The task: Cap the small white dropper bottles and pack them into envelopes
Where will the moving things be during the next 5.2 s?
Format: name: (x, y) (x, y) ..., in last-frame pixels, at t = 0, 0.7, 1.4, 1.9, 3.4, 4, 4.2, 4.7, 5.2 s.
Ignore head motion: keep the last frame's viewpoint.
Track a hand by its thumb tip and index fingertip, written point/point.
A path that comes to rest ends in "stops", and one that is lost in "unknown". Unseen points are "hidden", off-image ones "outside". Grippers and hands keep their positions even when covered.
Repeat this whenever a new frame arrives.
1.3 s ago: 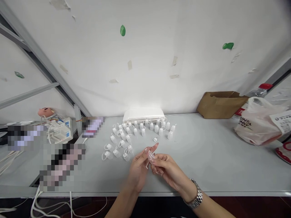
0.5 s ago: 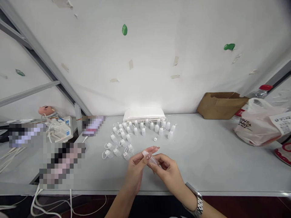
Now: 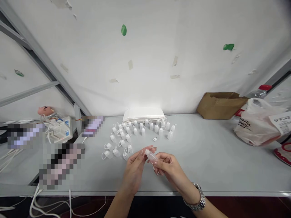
left hand: (144, 150)/(151, 148) (150, 152)/(155, 157) (145, 150)/(150, 153) (149, 150)/(154, 155) (146, 150)/(149, 146) (145, 150)/(150, 153) (144, 149)/(148, 147) (145, 151)/(149, 157) (145, 152)/(149, 153)
right hand: (151, 160)/(154, 165) (153, 165)/(150, 164) (147, 162)/(145, 164) (150, 157)/(148, 165) (149, 163)/(148, 167) (150, 157)/(145, 166) (147, 163)/(147, 160) (150, 161)/(148, 165) (149, 161)/(147, 158)

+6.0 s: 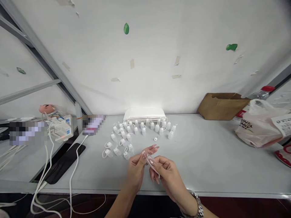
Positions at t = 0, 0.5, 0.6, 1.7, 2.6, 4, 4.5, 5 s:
small white dropper bottle: (151, 160) (150, 159) (149, 159) (162, 151) (168, 150) (156, 155) (155, 156) (155, 157)
small white bottle cap: (156, 139) (156, 139) (156, 139) (156, 139) (153, 143) (148, 151) stops
left hand: (146, 151)/(154, 154) (146, 148)/(151, 149) (148, 149)/(154, 151) (150, 145)/(152, 143) (152, 143)/(152, 137) (149, 149)/(150, 148) (148, 148)/(150, 148) (148, 149)/(151, 150)
right hand: (151, 159)/(151, 169) (147, 163)/(148, 161) (147, 164)/(150, 164) (165, 151)/(159, 156) (171, 152)/(165, 153) (156, 157)/(156, 159) (157, 155)/(155, 164) (159, 153)/(156, 172)

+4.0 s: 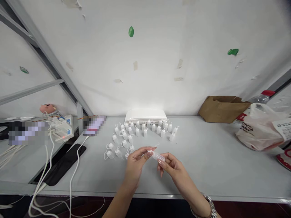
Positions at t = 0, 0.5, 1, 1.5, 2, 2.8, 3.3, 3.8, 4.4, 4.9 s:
small white dropper bottle: (159, 157) (158, 158) (159, 159) (159, 162) (169, 149) (165, 161) (165, 161) (164, 162) (163, 162) (166, 161)
small white bottle cap: (151, 153) (152, 153) (152, 153) (154, 156) (164, 143) (156, 158) (156, 158) (156, 159) (155, 159) (157, 156)
left hand: (152, 151)/(153, 149) (151, 150)/(153, 149) (151, 151)/(153, 152) (153, 153)/(156, 154) (156, 157)/(157, 155) (149, 151)/(150, 153) (150, 151)/(151, 152) (150, 151)/(148, 151) (151, 151)/(148, 149) (147, 147)/(152, 155)
right hand: (159, 160)/(158, 161) (160, 157)/(157, 166) (162, 155)/(158, 174) (160, 158)/(156, 172) (170, 151)/(165, 152) (166, 167)/(162, 160) (167, 167)/(163, 160) (167, 168)/(162, 160) (166, 168)/(160, 160) (167, 166)/(163, 159)

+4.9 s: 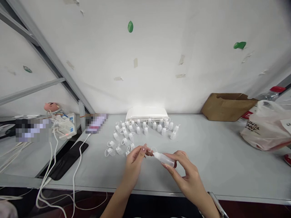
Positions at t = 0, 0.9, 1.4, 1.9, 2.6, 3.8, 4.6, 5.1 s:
small white dropper bottle: (165, 159) (165, 160) (161, 156) (157, 148) (150, 133) stops
small white bottle cap: (156, 154) (156, 157) (155, 153) (154, 145) hidden hidden hidden hidden
white bubble envelope: hidden hidden hidden hidden hidden (142, 113) (174, 161) (179, 165)
left hand: (146, 145)/(152, 153) (151, 151)/(153, 161) (145, 145)/(149, 158) (151, 152)/(150, 164) (155, 163)/(155, 174) (154, 164)/(155, 175) (156, 166)/(151, 147) (153, 154)/(154, 154)
right hand: (166, 164)/(163, 157) (167, 165)/(163, 159) (163, 159)/(160, 160) (157, 150)/(157, 150) (150, 135)/(151, 135) (155, 112)/(154, 107) (185, 149)/(190, 155) (172, 135)/(172, 132)

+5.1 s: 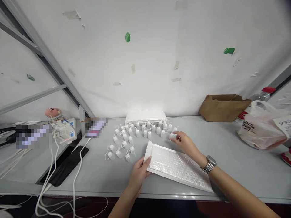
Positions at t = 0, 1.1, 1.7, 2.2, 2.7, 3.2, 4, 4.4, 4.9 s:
small white dropper bottle: (172, 136) (149, 151) hidden hidden hidden hidden hidden hidden hidden
small white dropper bottle: (163, 134) (163, 134) (163, 134) (163, 134) (163, 134) (163, 134) (163, 134) (157, 139) (144, 151)
white bubble envelope: (178, 167) (178, 175) (175, 175) (172, 170) (172, 169) (176, 175) (172, 167) (174, 169) (175, 178)
left hand: (152, 156)/(154, 156) (148, 154)/(151, 156) (145, 153)/(147, 155) (142, 154)/(145, 155) (143, 153)/(147, 155) (144, 153)/(148, 157) (142, 152)/(146, 155) (143, 153)/(148, 155) (143, 154)/(148, 155)
right hand: (171, 137)/(171, 134) (149, 154)/(145, 151) (146, 160)/(150, 161) (148, 132)/(148, 128) (146, 135)/(145, 137) (146, 150)/(143, 151) (164, 128)/(163, 127) (157, 130)/(156, 132) (145, 153)/(141, 149)

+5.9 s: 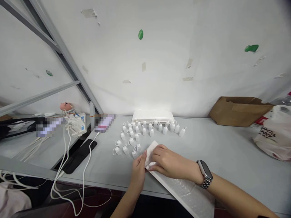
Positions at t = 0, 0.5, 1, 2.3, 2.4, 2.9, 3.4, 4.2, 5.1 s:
white bubble envelope: (181, 183) (176, 168) (175, 165) (201, 161) (207, 137) (201, 122) (197, 119) stops
left hand: (148, 150)/(151, 159) (143, 148)/(147, 148) (140, 147)/(149, 146) (158, 157)/(159, 153) (158, 156)/(159, 153) (156, 157)/(157, 155) (155, 156)/(157, 155) (155, 159)/(157, 157) (150, 156)/(147, 142)
right hand: (149, 170)/(153, 169) (158, 156)/(158, 146) (159, 154)/(169, 153) (180, 137)/(185, 142) (199, 124)/(202, 128) (189, 123)/(186, 126) (189, 120)/(182, 118) (162, 113)/(161, 110) (175, 125)/(176, 132)

